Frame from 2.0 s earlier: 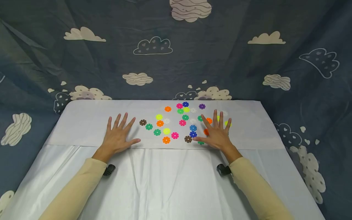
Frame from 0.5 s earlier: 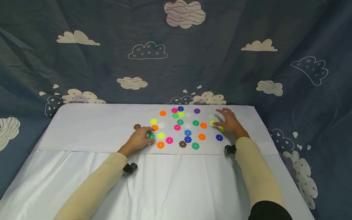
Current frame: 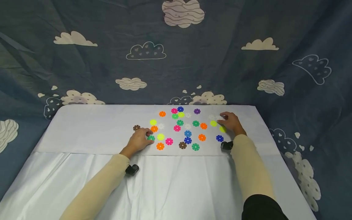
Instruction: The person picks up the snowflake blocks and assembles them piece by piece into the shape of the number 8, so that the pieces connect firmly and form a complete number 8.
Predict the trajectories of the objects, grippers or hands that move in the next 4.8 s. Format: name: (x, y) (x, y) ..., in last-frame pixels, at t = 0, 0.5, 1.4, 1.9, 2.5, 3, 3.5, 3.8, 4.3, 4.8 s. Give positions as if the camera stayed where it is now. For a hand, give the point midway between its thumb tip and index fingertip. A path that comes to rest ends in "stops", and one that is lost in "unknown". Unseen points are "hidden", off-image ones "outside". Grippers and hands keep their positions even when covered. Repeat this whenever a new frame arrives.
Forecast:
white snowflake block: (219, 118) (220, 118) (219, 118) (199, 122) (159, 138) (154, 139) stops
right hand: (224, 118) (224, 118) (223, 118) (204, 121) (167, 135) (162, 137) (160, 137) stops

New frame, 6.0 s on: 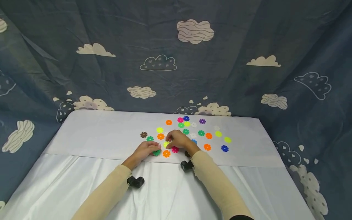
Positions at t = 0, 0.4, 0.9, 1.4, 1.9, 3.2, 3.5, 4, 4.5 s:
yellow snowflake block: (166, 144) (164, 139) (160, 138) (159, 139) (159, 139) (159, 143) (157, 144) stops
right hand: (171, 144) (169, 137) (166, 135) (164, 137) (165, 137) (165, 141) (164, 138) (166, 136) (164, 135)

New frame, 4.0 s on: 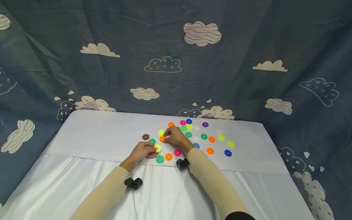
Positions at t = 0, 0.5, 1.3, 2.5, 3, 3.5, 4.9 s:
orange snowflake block: (162, 139) (161, 139) (162, 142) (160, 142) (159, 143) (159, 144) (157, 147)

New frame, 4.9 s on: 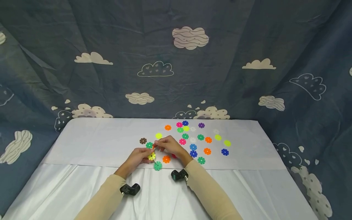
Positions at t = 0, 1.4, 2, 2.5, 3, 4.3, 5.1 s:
green snowflake block: (150, 145) (157, 142) (154, 143) (153, 144) (153, 146) (149, 150) (150, 150)
brown snowflake block: (143, 141) (143, 141) (143, 141) (143, 141) (143, 141) (143, 141) (154, 140)
right hand: (160, 143) (161, 139) (159, 141) (159, 142) (158, 144) (149, 139) (160, 138)

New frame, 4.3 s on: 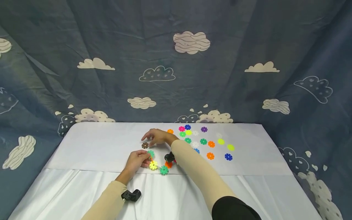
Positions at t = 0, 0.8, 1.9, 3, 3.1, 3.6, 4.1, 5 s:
brown snowflake block: (145, 145) (156, 144) (153, 150) stops
right hand: (151, 143) (162, 142) (159, 147) (158, 146) (158, 146) (158, 147) (159, 145) (174, 163)

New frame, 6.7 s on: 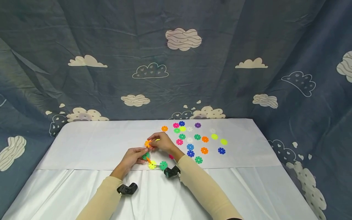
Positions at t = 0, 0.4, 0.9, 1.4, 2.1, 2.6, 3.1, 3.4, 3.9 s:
pink snowflake block: (171, 156) (171, 156) (171, 156) (171, 156) (172, 154) (167, 146) (150, 141) (149, 142) (149, 143)
right hand: (154, 142) (153, 142) (153, 144) (153, 145) (176, 154) (173, 144) (155, 138) stops

